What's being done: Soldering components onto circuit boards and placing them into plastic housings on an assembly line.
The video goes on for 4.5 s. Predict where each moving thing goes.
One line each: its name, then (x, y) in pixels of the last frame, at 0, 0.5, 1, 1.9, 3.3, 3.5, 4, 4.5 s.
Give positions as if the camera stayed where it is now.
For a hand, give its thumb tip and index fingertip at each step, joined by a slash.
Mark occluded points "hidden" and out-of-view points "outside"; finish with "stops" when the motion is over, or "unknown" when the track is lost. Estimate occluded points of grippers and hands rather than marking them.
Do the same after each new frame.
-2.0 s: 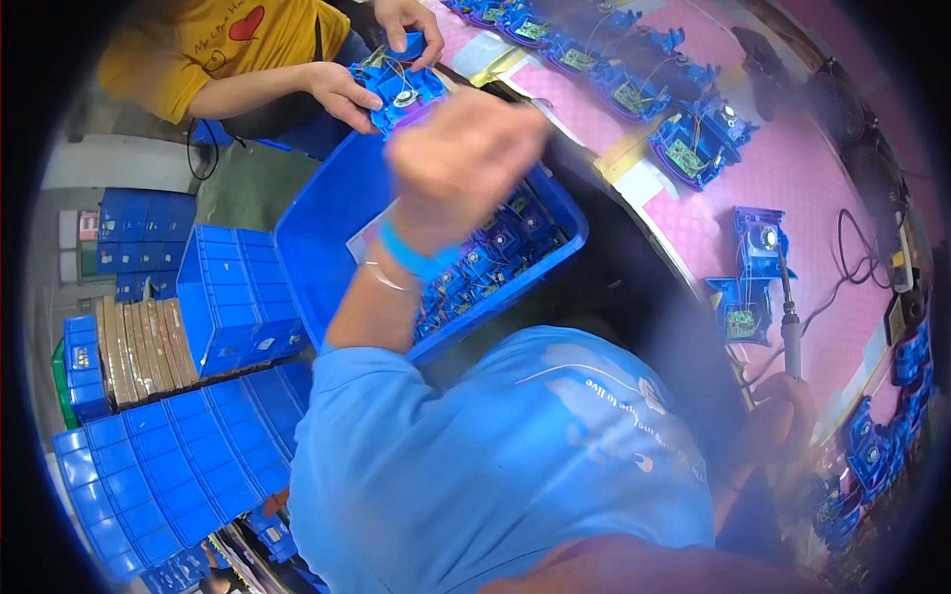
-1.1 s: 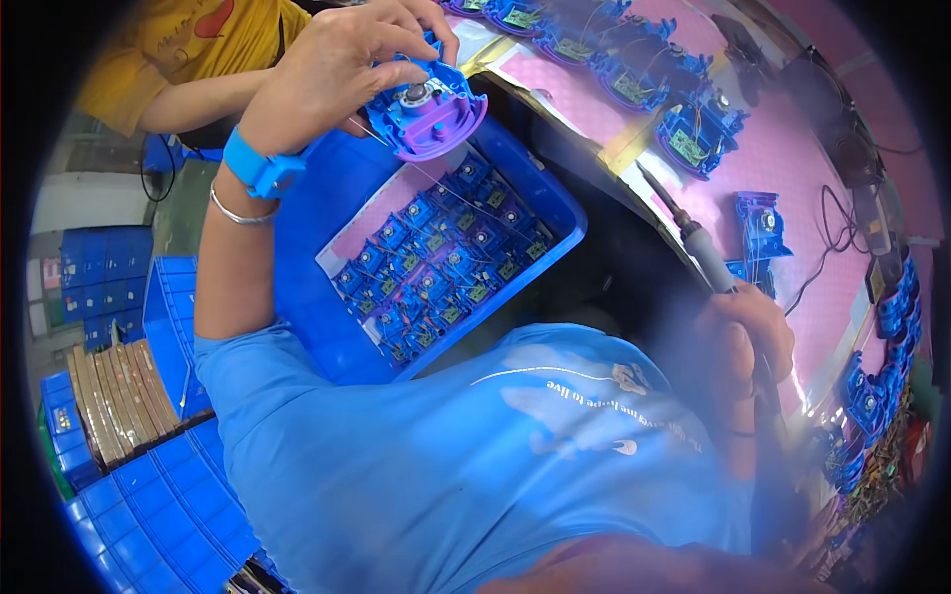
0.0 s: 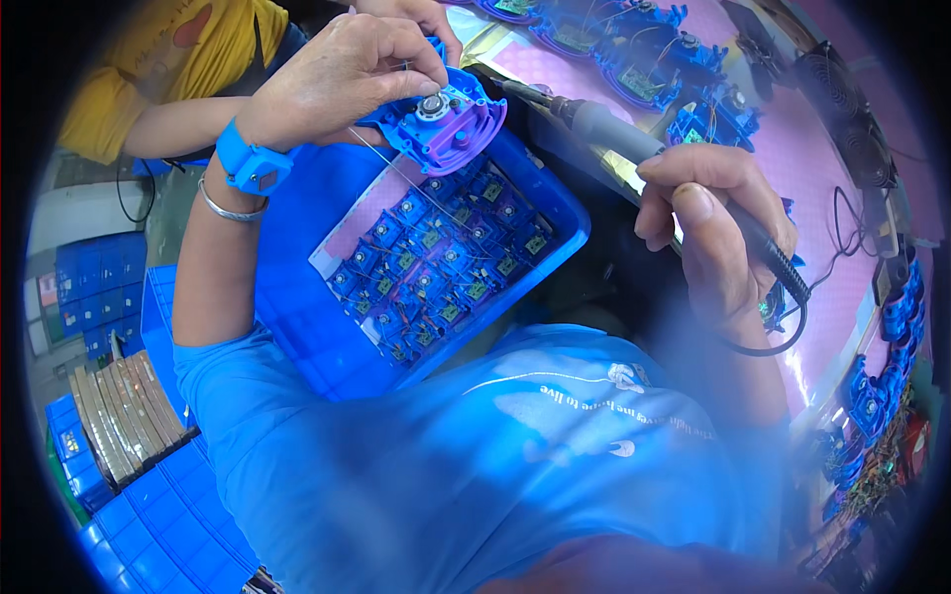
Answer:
soldering iron with grey handle: (606, 128) (591, 105) (591, 106) (593, 88) (570, 97) (572, 96) (569, 103) (566, 111)
thin solder wire: (379, 153) (390, 153) (387, 158) (401, 162) (411, 154) (412, 153) (409, 156) (414, 169)
left hand: (434, 87)/(441, 74) (444, 71)/(447, 69) (439, 71)/(433, 75) (453, 63)/(448, 55) (456, 67)/(445, 69) (454, 64)/(443, 71) (458, 70)/(453, 67) (456, 74)/(452, 70)
right hand: (682, 188)/(648, 170) (673, 150)/(634, 132) (672, 147)/(632, 133) (679, 124)/(635, 114) (641, 119)/(599, 116) (641, 117)/(599, 115) unknown

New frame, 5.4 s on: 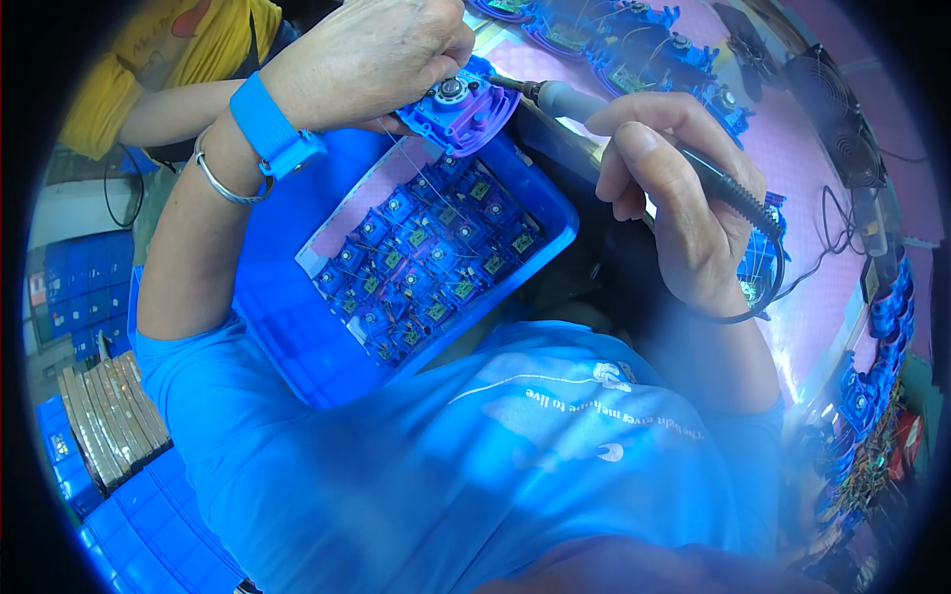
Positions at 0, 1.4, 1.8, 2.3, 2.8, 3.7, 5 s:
soldering iron with grey handle: (569, 102) (621, 116) (623, 120) (623, 129) (588, 144) (572, 148) (567, 154)
thin solder wire: (407, 157) hidden hidden (385, 137) (389, 155) stops
left hand: (449, 64)/(445, 65) (457, 122)/(498, 80) (452, 124)/(496, 81) (448, 102)/(449, 88) (461, 97)/(443, 92) (449, 98)/(433, 97) (455, 104)/(442, 106)
right hand: (642, 132)/(599, 125) (697, 169)/(654, 150) (701, 175)/(656, 154) (702, 186)/(655, 160) (655, 184)/(624, 174) (645, 185)/(609, 171) (635, 187)/(599, 179)

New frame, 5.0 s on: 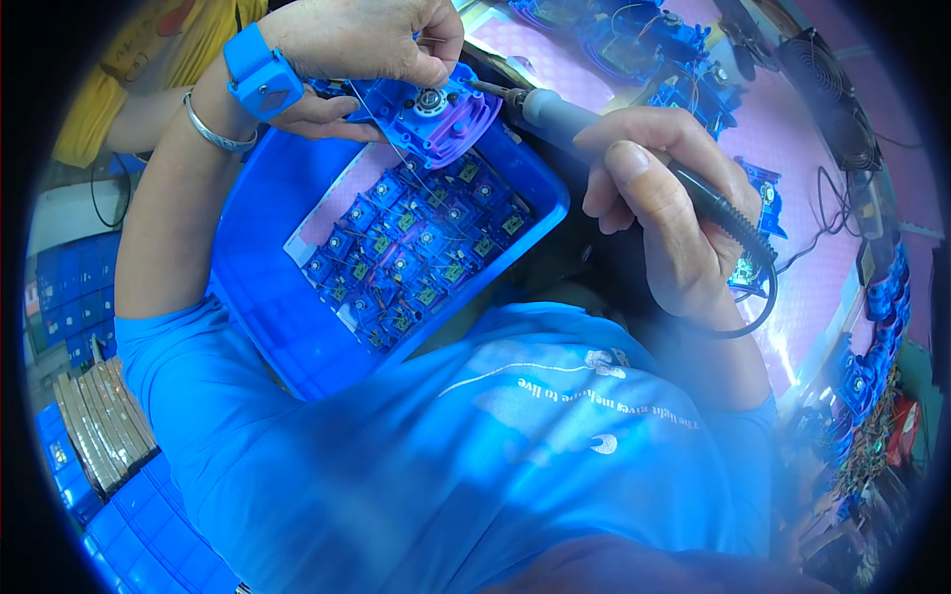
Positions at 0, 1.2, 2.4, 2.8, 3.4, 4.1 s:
soldering iron with grey handle: (556, 117) (549, 121) (704, 162) (849, 326) (821, 352) (819, 371)
thin solder wire: (379, 128) (376, 132) hidden (617, 266) (734, 185) hidden
wired blue housing pair with speaker and circuit board: (758, 223) (758, 223) (758, 223) (758, 223) (788, 259) (746, 148)
left hand: (440, 77)/(427, 80) (436, 76)/(423, 80) (459, 210)/(490, 185) (618, 284)/(626, 259) (712, 234)/(747, 240) (714, 103)/(726, 119)
right hand: (628, 148)/(590, 143) (617, 156)/(584, 147) (785, 267)/(746, 218) (832, 418)/(838, 377) (803, 395)/(812, 377) (800, 407)/(808, 390)

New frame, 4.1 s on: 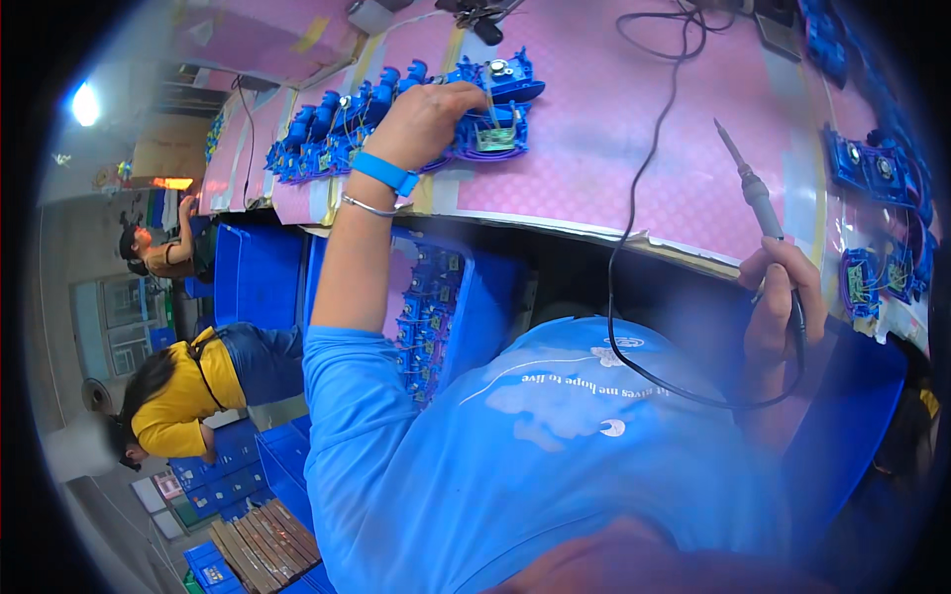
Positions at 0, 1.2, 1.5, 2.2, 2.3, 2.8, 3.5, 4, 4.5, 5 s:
soldering iron with grey handle: (761, 205) (644, 181) (652, 183) (633, 153) (630, 152) (590, 148) (566, 153) (488, 168) (554, 163) (552, 166)
blue housing half with green circuit board: hidden (853, 274) (796, 258) (689, 214) (689, 214) (689, 214) (679, 221) (607, 178) (610, 168) (610, 168)
blue housing half with green circuit board: hidden (890, 267) (841, 237) (737, 150) (737, 150) (737, 150) (737, 150) (737, 150) (742, 173) (809, 165)
blue housing half with round speaker: hidden (853, 170) (853, 170) (841, 156) (835, 152) (639, 68) (624, 94) stops
left hand: (458, 109)/(482, 104) (634, 263)/(642, 237) (643, 261)/(650, 237) (645, 231)/(647, 209) (643, 229)/(645, 207) (621, 223)/(619, 199) (604, 221)/(596, 196) (553, 210)/(540, 194) (594, 221)/(588, 199) (591, 223)/(585, 202)
right hand: (773, 269)/(768, 240) (868, 262)/(884, 259) (820, 239)/(838, 236) (840, 186)/(846, 162) (842, 186)/(842, 163) (657, 103)/(645, 89) (701, 225)/(721, 205) (628, 157)/(640, 133) (770, 181)/(772, 168) (833, 171)/(835, 134)

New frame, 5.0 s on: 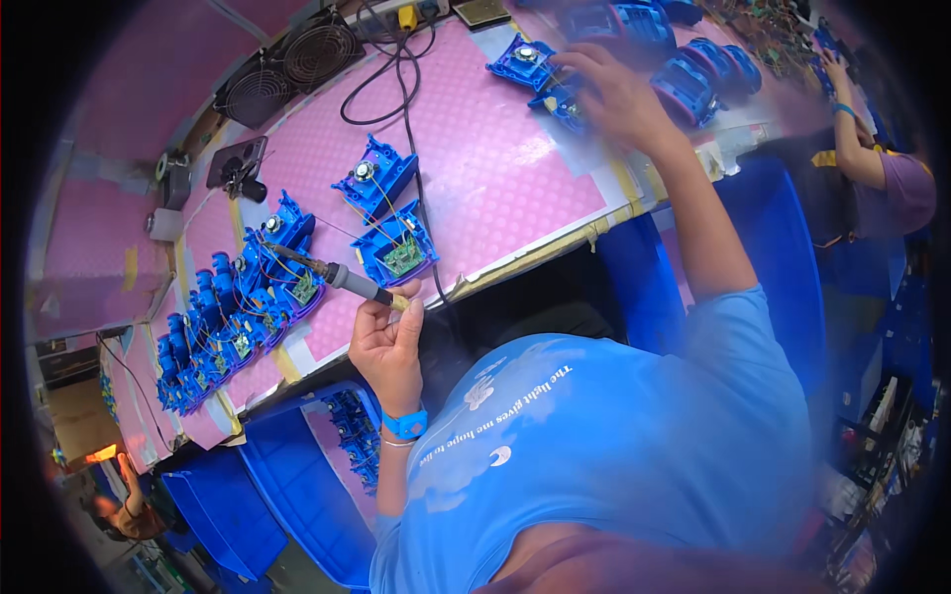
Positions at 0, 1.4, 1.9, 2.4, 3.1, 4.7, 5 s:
soldering iron with grey handle: (355, 282) (448, 168) (452, 227) (437, 195) (481, 177) (439, 264) (433, 264)
thin solder wire: (336, 227) (341, 209) hidden hidden (395, 290) (366, 265) (367, 267)
blue housing half with green circuit board: (397, 251) (418, 224) (432, 261) (434, 269) (459, 256) (433, 277) (433, 277)
blue housing half with green circuit board: (562, 102) (473, 188) stops
blue housing half with round speaker: (374, 178) (374, 178) (368, 248) (367, 252) (386, 233) (374, 242) (374, 242)
left hand: (414, 303)/(400, 290) (379, 244)/(392, 211) (413, 303)/(408, 281) (402, 306)/(401, 283) (397, 299)/(380, 278) (356, 295)/(352, 300) (358, 295)/(353, 300)
right hand: (588, 87)/(569, 55) (463, 232)/(448, 211) (470, 270)/(459, 219) (470, 270)/(438, 232) (482, 239)/(481, 215) (483, 299)/(459, 287) (474, 295)/(452, 287)

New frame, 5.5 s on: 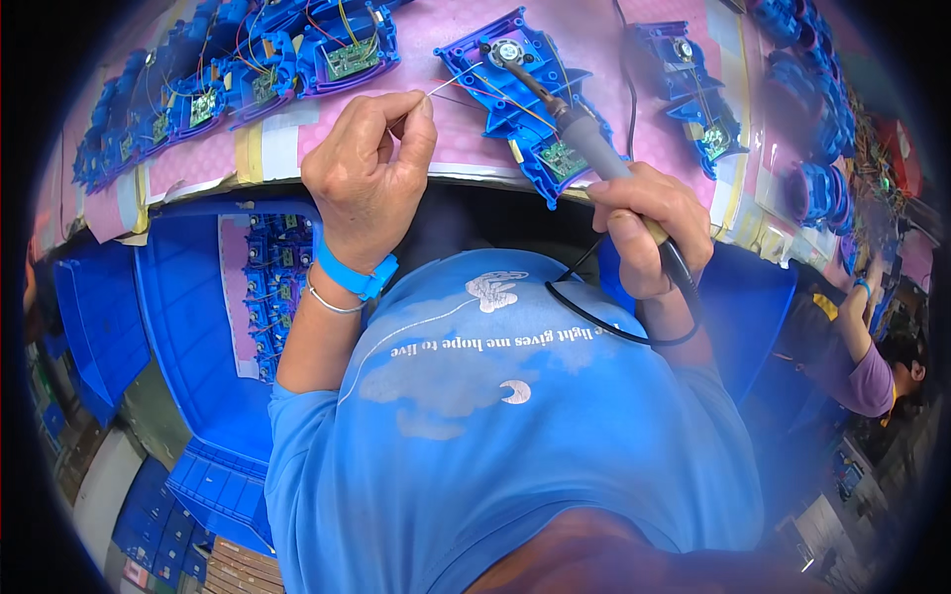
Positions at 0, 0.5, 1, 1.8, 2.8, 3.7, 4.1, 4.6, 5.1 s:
soldering iron with grey handle: (588, 141) (563, 127) (560, 125) (579, 126) (565, 124) (577, 127) (578, 130) (569, 126) (567, 125)
thin solder wire: (449, 82) (438, 83) (447, 78) (482, 113) (474, 123) (468, 122) stops
left hand: (424, 105)/(416, 108) (414, 105)/(408, 108) (428, 97)/(425, 96) (466, 107)/(476, 87) (455, 105)/(467, 82) (450, 105)/(468, 80) unknown
right hand: (613, 213)/(598, 179) (596, 185)/(574, 159) (596, 188)/(573, 158) (614, 193)/(589, 158) (600, 184)/(577, 155) (611, 191)/(589, 161) (612, 194)/(588, 162) (603, 188)/(580, 161) (603, 187)/(580, 159)

